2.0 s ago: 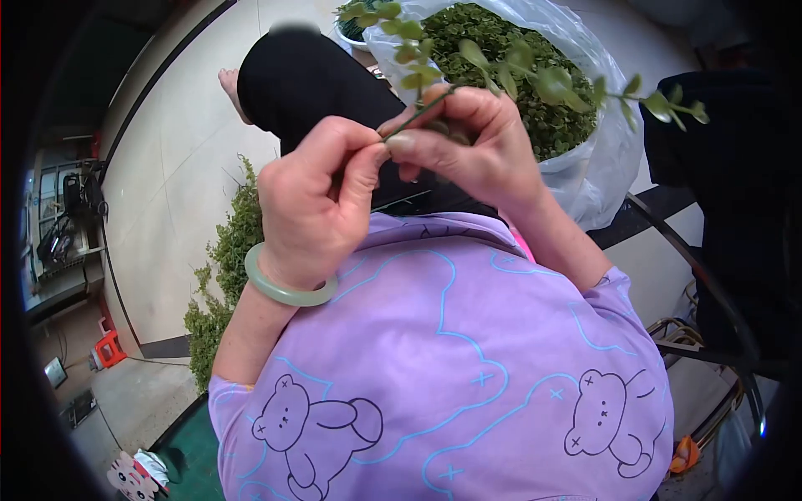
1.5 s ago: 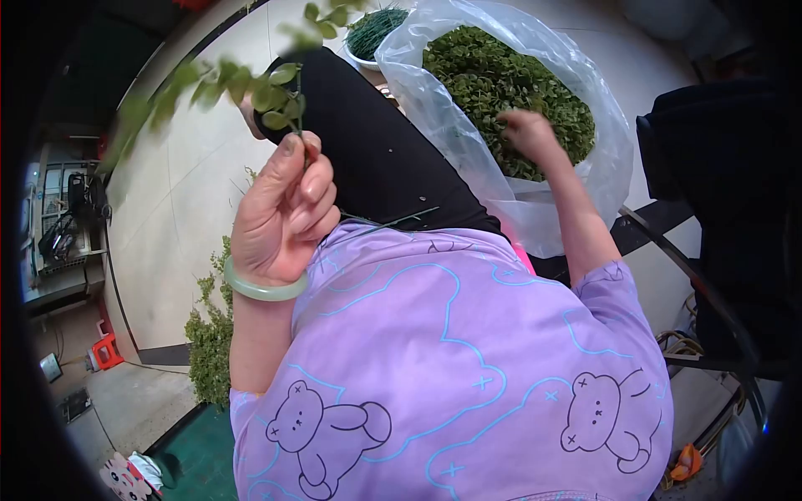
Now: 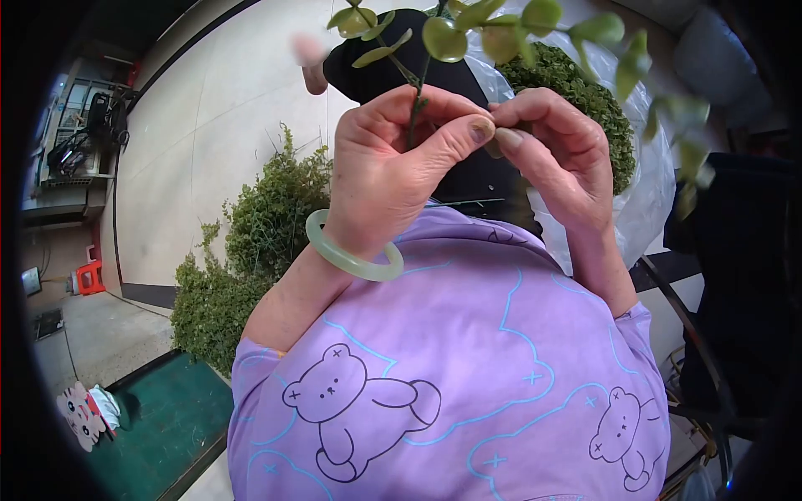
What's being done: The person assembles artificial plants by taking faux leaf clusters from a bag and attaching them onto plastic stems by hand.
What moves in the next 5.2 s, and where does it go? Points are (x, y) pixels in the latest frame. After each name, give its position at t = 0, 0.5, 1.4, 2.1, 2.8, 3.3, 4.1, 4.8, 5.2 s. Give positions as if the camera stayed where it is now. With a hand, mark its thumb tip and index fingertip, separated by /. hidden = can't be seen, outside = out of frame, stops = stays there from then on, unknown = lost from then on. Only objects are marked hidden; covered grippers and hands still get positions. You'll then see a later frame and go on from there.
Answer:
branched artificial plant stem with leaves: (420, 85) (444, 82) (419, 78) (461, 86) (540, 112) (540, 119) (532, 122) (537, 123) (541, 130)
faux leaf sprig: (497, 144) (527, 189) (531, 189) (534, 187) (544, 190) (549, 194) (537, 204) stops
left hand: (479, 126)/(481, 112) (418, 99)/(446, 116) (404, 80)/(457, 96) (435, 106)/(431, 101) (508, 122)/(504, 115) (506, 126)/(501, 123) (499, 136)/(489, 126) (488, 141)/(479, 128) (493, 139)/(489, 130)
right hand: (506, 139)/(495, 118) (515, 147)/(514, 134) (518, 137)/(508, 130) (521, 128)/(513, 121) (534, 127)/(526, 118) (533, 136)/(522, 124) (526, 146)/(526, 132) stops

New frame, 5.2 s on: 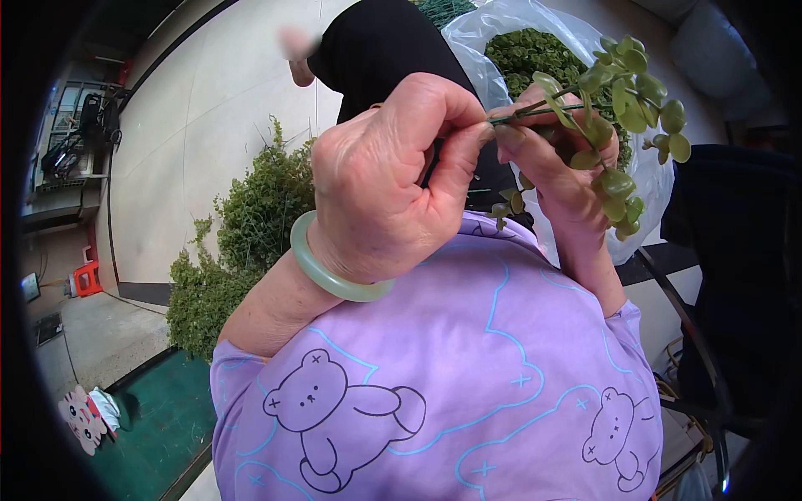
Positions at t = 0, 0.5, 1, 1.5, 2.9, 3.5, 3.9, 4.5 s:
branched artificial plant stem with leaves: (524, 113) (515, 105) (515, 108) (162, 186) hidden hidden hidden hidden
thin green plastic stem: hidden hidden hidden hidden hidden (417, 95) (443, 124) (428, 118)
left hand: (468, 124)/(463, 114) (468, 113)/(469, 111) (459, 136)/(464, 141) (173, 205)/(172, 201) outside (413, 106)/(432, 88) (440, 130)/(454, 121) (457, 128)/(462, 106)
right hand: (505, 136)/(510, 116) (502, 122)/(504, 100) (487, 132)/(485, 114) (391, 198)/(373, 176) (479, 101)/(471, 88) (544, 184)/(539, 174) (573, 155)/(569, 142) (557, 149)/(565, 132)

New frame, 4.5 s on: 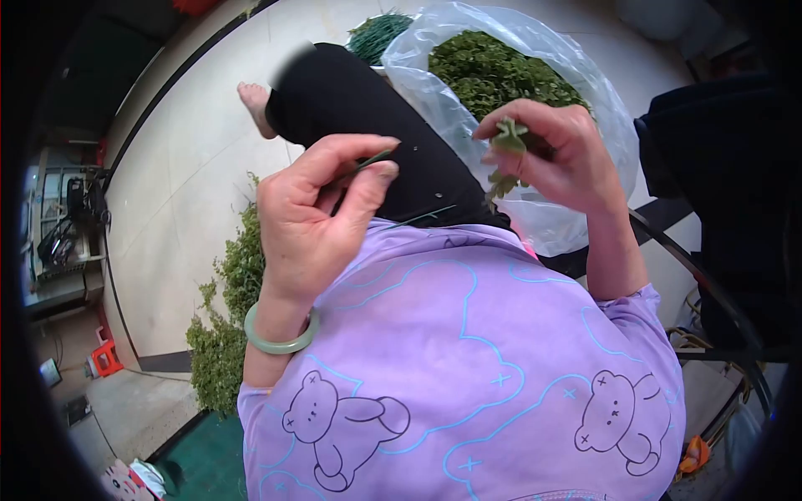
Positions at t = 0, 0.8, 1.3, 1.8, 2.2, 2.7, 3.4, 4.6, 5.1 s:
thin green plastic stem: (357, 168) (346, 179) (374, 202) (378, 209) (378, 206) (378, 206) (382, 208) (323, 164) (336, 145)
faux leaf sprig: (506, 153) (409, 222) (449, 182) (468, 196) (472, 198) (469, 200) (463, 197) (302, 85) (323, 47)
faux leaf sprig: hidden hidden hidden hidden hidden hidden hidden (533, 113) (447, 172)
left hand: (385, 169)/(385, 147) (379, 175)/(375, 158) (351, 207)/(351, 193) (352, 218)/(358, 203) (351, 212)/(360, 201) (351, 213)/(359, 202) (354, 215)/(359, 206) (322, 150)/(349, 143) (338, 127)/(384, 119)
right hand: (491, 156)/(495, 137) (405, 196)/(396, 176) (425, 182)/(405, 172) (431, 187)/(413, 177) (433, 189)/(416, 178) (429, 192)/(412, 183) (409, 206)/(408, 187) (559, 103)/(555, 102) (456, 143)/(448, 141)

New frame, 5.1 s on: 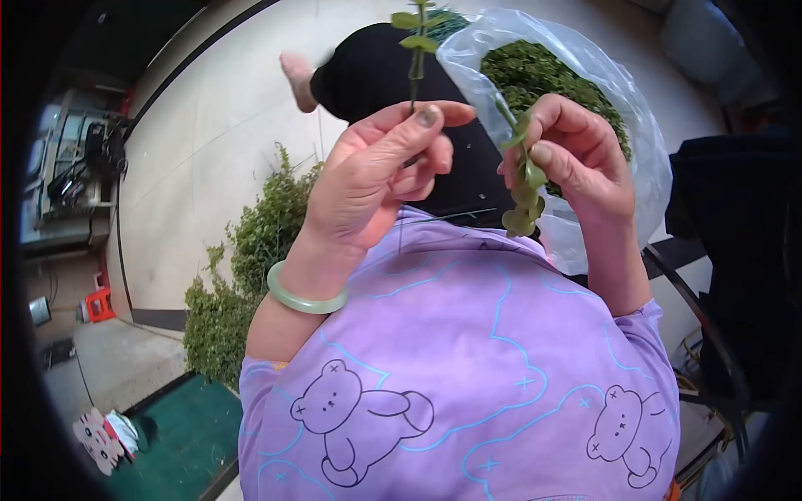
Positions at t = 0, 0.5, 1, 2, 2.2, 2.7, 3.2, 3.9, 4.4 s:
thin green plastic stem: (412, 125) (381, 142) (387, 148) (458, 156) (463, 152) (454, 144) (462, 143) (467, 149) (469, 149)
faux leaf sprig: (419, 25) (404, 41) (418, 44) (600, 133) (611, 126) (605, 105) (608, 104) (607, 107) (604, 82)
faux leaf sprig: (524, 175) (460, 163) (465, 199) (540, 166) (533, 167) (531, 165) (534, 163) (529, 166) (534, 162)
left hand: (422, 108)/(462, 111) (435, 140)/(441, 126) (443, 154)/(448, 142) (446, 167)/(443, 153) (453, 165)/(443, 144) (447, 161)/(437, 140) (452, 156)/(443, 136) (449, 158)/(445, 148) (463, 146)/(466, 157)
right hand: (540, 150)/(528, 146) (511, 120)/(480, 83) (462, 191)/(444, 170) (499, 160)/(505, 144) (499, 160)/(507, 144) (498, 152)/(497, 133) (505, 154)/(507, 124) (491, 164)/(492, 141) (496, 153)/(499, 140)

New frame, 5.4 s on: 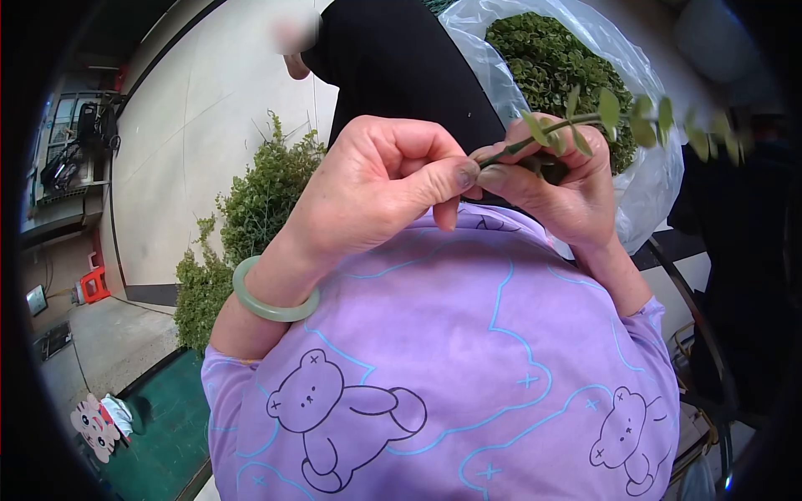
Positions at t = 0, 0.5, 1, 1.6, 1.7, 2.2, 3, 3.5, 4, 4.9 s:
thin green plastic stem: (479, 164) (433, 112) (379, 76) (379, 79) (372, 84) (428, 110) (393, 101) (491, 120) (509, 143) hidden
faux leaf sprig: (639, 123) outside outside outside outside outside (579, 17) (672, 86) (707, 123) hidden
faux leaf sprig: (541, 165) (466, 56) (433, 17) (409, 2) (408, 6) (456, 38) (413, 14) (544, 35) (554, 37) hidden
faux leaf sprig: hidden hidden hidden (537, 151) (521, 126) (514, 36) (542, 129) (564, 156) (532, 141) (530, 138)
left hand: (477, 163)/(470, 185) (433, 98)/(479, 90) (377, 68)/(429, 46) (388, 64)/(441, 60) (373, 62)/(428, 60) (467, 114)/(490, 130) (371, 63)/(434, 87) (457, 133)/(455, 108) (470, 153)/(466, 125) unknown
right hand: (487, 177)/(493, 168) (559, 121)/(561, 98) (564, 132)/(563, 127) (568, 144)/(562, 138) (549, 120)/(543, 115) (548, 27)/(545, 11) (514, 142)/(520, 124) (521, 148)/(531, 132) (525, 163)/(553, 126) (520, 151)/(541, 116)

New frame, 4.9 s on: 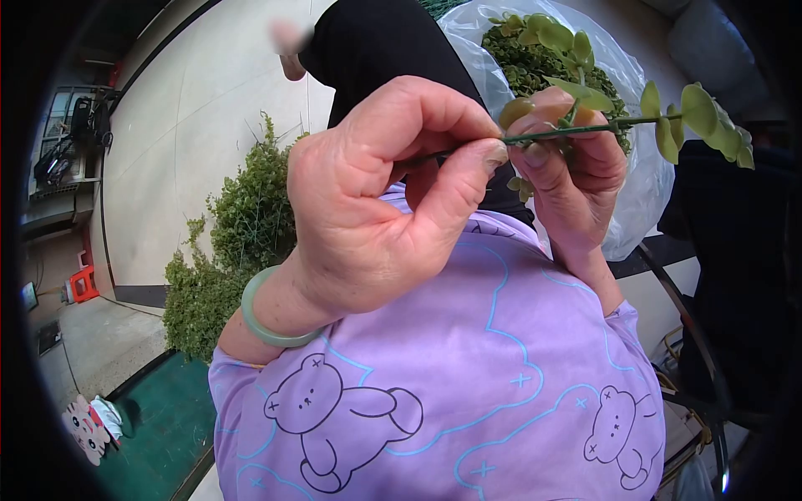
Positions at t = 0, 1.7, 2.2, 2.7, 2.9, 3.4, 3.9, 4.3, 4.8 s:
thin green plastic stem: hidden (504, 129) (500, 133) (503, 138) (504, 140) (500, 125) (492, 119) (346, 55) (275, 66)
faux leaf sprig: hidden (704, 99) (700, 103) (699, 114) (699, 118) (675, 95) (596, 55) outside outside
faux leaf sprig: hidden (556, 28) (552, 26) (553, 31) (553, 33) (540, 40) (526, 39) outside (170, 31)
faux leaf sprig: (533, 144) (527, 145) (528, 147) (532, 146) (532, 146) (539, 161) (559, 129) (394, 1) (294, 11)
right hand: (522, 157)/(544, 123) (531, 152)/(546, 124) (527, 154)/(542, 127) (522, 158)/(541, 133) (518, 158)/(545, 133) (511, 145)/(520, 129) (534, 131)/(517, 101) (570, 132)/(570, 123) (572, 147)/(565, 137)

